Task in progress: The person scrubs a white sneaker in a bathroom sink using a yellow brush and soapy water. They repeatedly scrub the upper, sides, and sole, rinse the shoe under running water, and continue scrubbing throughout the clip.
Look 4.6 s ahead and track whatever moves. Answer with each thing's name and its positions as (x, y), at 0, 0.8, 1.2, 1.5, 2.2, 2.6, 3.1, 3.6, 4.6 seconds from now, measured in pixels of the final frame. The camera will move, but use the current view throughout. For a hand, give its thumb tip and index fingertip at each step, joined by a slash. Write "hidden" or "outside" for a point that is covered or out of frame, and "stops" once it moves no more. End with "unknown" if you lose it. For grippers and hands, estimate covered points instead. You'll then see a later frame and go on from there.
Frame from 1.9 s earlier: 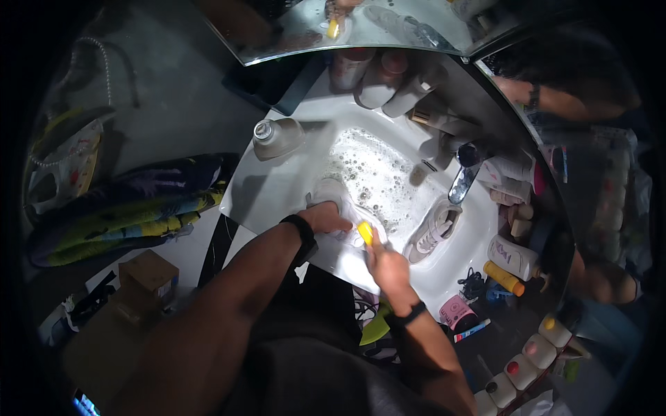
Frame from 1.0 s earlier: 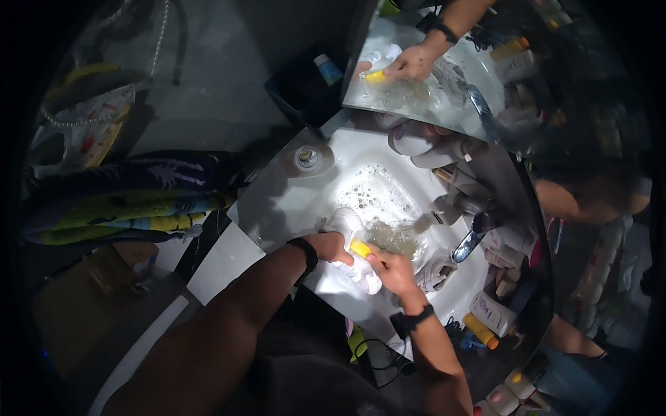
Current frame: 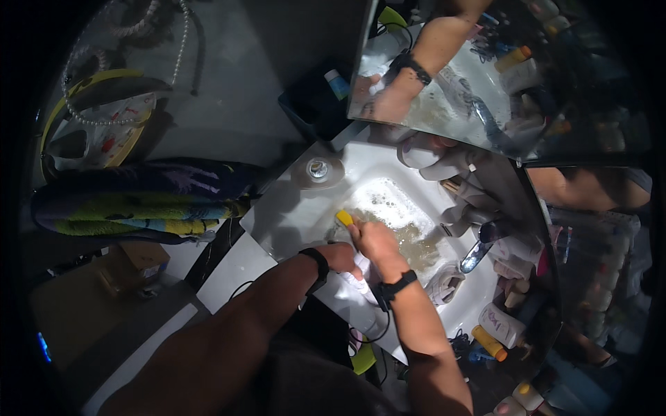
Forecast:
white sneaker: (356, 268) (363, 259) (365, 267) (364, 264) (381, 235) (384, 246) (402, 264) (378, 265) (381, 255)
yellow scrub brush: (346, 219) (419, 238) (365, 231) (375, 255) (419, 254) (422, 231) (418, 266) (399, 261) (395, 255)
left hand: (357, 279)/(343, 267) (372, 266)/(353, 259) (366, 266)/(352, 260) (366, 265)/(352, 254) (374, 259)/(374, 245) (381, 256)/(383, 248) (382, 269)/(384, 266) (387, 257)/(372, 252) (388, 233)/(378, 251)
right hand: (356, 239)/(359, 237) (411, 242)/(414, 238) (369, 237)/(371, 239) (375, 253)/(375, 245) (417, 268)/(419, 259) (422, 240)/(428, 233) (417, 274)/(409, 278) (396, 271)/(397, 270) (391, 265)/(403, 257)

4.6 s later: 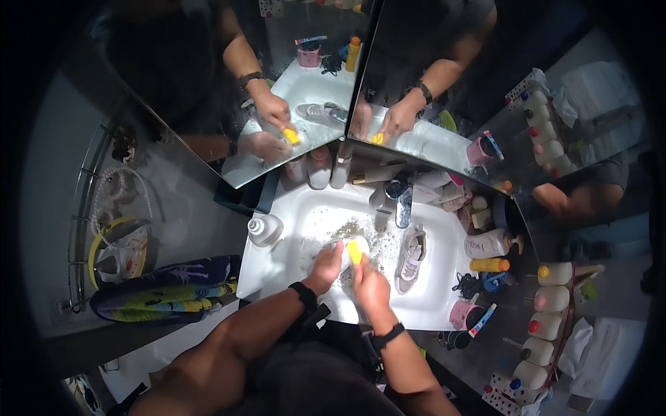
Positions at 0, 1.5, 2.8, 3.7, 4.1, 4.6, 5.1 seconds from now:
white sneaker: (349, 262) (331, 277) (330, 272) (330, 273) (328, 273) stops
yellow scrub brush: (355, 254) (371, 277) (364, 278) (374, 286) (388, 280) (373, 257) (334, 256)
left hand: (341, 243)/(346, 261) (342, 293)/(338, 292) (353, 300)/(342, 294) (349, 302)/(336, 294) (348, 301)/(332, 294) (322, 308)/(320, 293) (325, 310)/(324, 301)
right hand: (356, 262)/(364, 252) (382, 281)/(379, 279) (371, 283)/(370, 276) (378, 291)/(379, 283) (388, 285)/(391, 278) (375, 261)/(379, 258) (341, 262)/(345, 261)

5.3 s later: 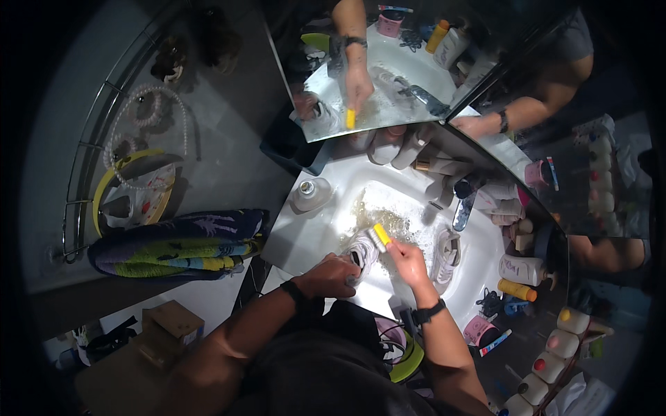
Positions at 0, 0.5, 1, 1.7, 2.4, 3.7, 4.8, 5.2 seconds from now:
white sneaker: (360, 255) (359, 258) (358, 249) (382, 265) (381, 233) (345, 273) (361, 281) (374, 268)
yellow scrub brush: (381, 236) (387, 245) (353, 258) (377, 270) (409, 259) (383, 274) (406, 287) (434, 306)
left hand: (351, 291)/(350, 283) (357, 290)/(348, 287) (349, 298)/(344, 287) (360, 264)/(366, 275) (369, 220)/(378, 222) (372, 272)/(360, 276) (368, 278)/(358, 282) (371, 289)/(369, 273)
right hand: (385, 247)/(383, 244) (378, 257)/(383, 251) (361, 267)/(369, 265) (356, 275)/(355, 276) (403, 261)/(406, 269) (390, 290)/(397, 278) (405, 297)/(410, 288) (427, 312)/(428, 312)

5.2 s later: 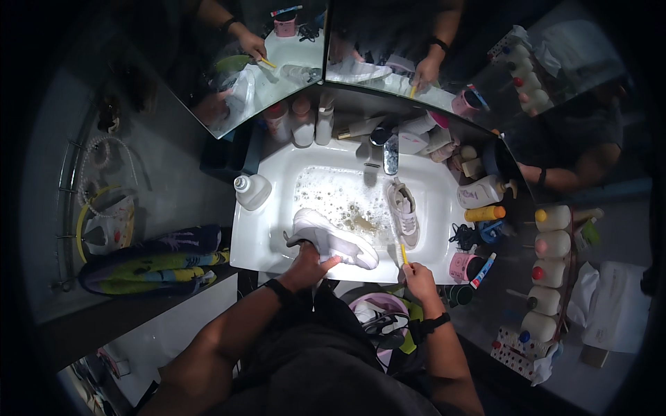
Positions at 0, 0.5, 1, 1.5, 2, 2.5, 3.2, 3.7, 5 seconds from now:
white sneaker: (333, 240) (324, 245) (317, 255) (318, 251) (327, 235) (327, 232) (327, 239) (326, 240) (317, 264)
yellow scrub brush: (403, 255) (407, 250) (389, 240) (389, 240) (389, 240) (389, 240) (389, 240) (389, 240) (379, 234)
spray bottle with pink top: (417, 133) (417, 133) (416, 135) (441, 208) (399, 293) (401, 289) (405, 290) (409, 284) (418, 138)
left hand: (337, 260)/(331, 246) (323, 250)/(314, 254) (316, 258)/(317, 257) (318, 256)/(316, 259) (339, 253)/(325, 252) (339, 252)/(323, 260) (333, 238)/(316, 252) (331, 239)/(319, 249) (326, 272)/(315, 268)
right hand: (405, 268)/(408, 268) (416, 253)/(423, 252) (411, 126)/(416, 125) (421, 211)/(434, 177) (380, 294)/(389, 266) (383, 285)/(391, 272) (389, 285)/(397, 276) (392, 279)/(399, 266) (385, 228)/(387, 225)

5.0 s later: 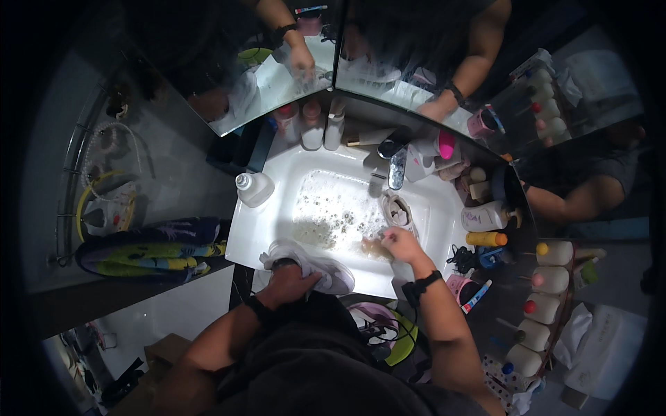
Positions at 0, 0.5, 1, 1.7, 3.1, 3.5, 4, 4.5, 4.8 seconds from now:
white sneaker: (311, 268) (306, 268) (326, 260) (328, 252) (317, 272) (323, 270) (323, 265) (317, 262) (316, 259)
yellow scrub brush: (377, 246) (356, 244) (384, 218) (349, 253) (348, 264) (337, 253) (354, 269) (358, 252) (356, 249)
left hand: (318, 278)/(309, 272) (318, 281)/(316, 273) (331, 271)/(332, 264) (340, 254)/(327, 263) (337, 266)/(328, 272) (336, 263)/(326, 268) (331, 260)/(323, 261) (328, 255)/(320, 259) (325, 247)/(315, 260)
right hand: (384, 241)/(386, 237) (361, 253)/(362, 249) (396, 233)/(398, 218) (354, 266)/(355, 253) (352, 279)/(358, 271) (344, 275)/(350, 273) (352, 281)/(362, 269) (342, 288)/(350, 272) (338, 282)/(343, 266)

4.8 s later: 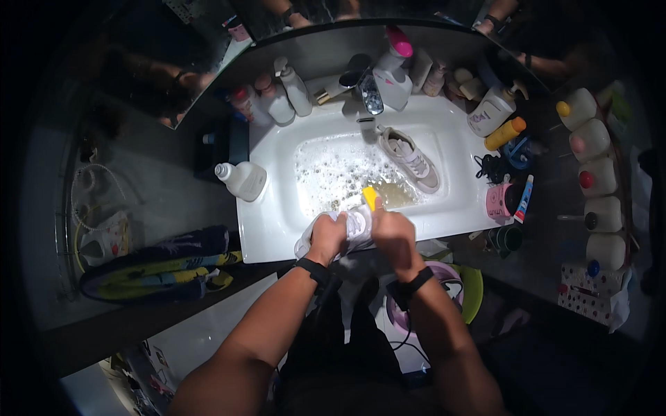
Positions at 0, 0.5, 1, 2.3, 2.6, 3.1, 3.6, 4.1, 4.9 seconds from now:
white sneaker: (339, 231) (344, 229) (344, 224) (345, 218) (347, 218) (349, 218) (348, 217) (347, 222) (350, 222)
yellow scrub brush: (370, 199) (368, 226) (352, 241) (373, 212) (376, 211) (356, 236) (344, 206) (354, 217) (350, 231)
left hand: (343, 214)/(339, 233) (345, 214)/(342, 233) (338, 209)/(337, 220) (338, 207)/(340, 219) (340, 207)/(343, 219) (338, 206)/(339, 217) (322, 195)/(342, 217) (325, 196)/(343, 216) (328, 195)/(350, 212)
right hand: (368, 243)/(366, 223) (373, 252)/(376, 234) (361, 257)/(364, 238) (362, 240)/(376, 229) (366, 243)/(382, 228) (354, 243)/(367, 225) (348, 232)/(355, 218) (352, 238)/(357, 219) (352, 241)/(356, 223)

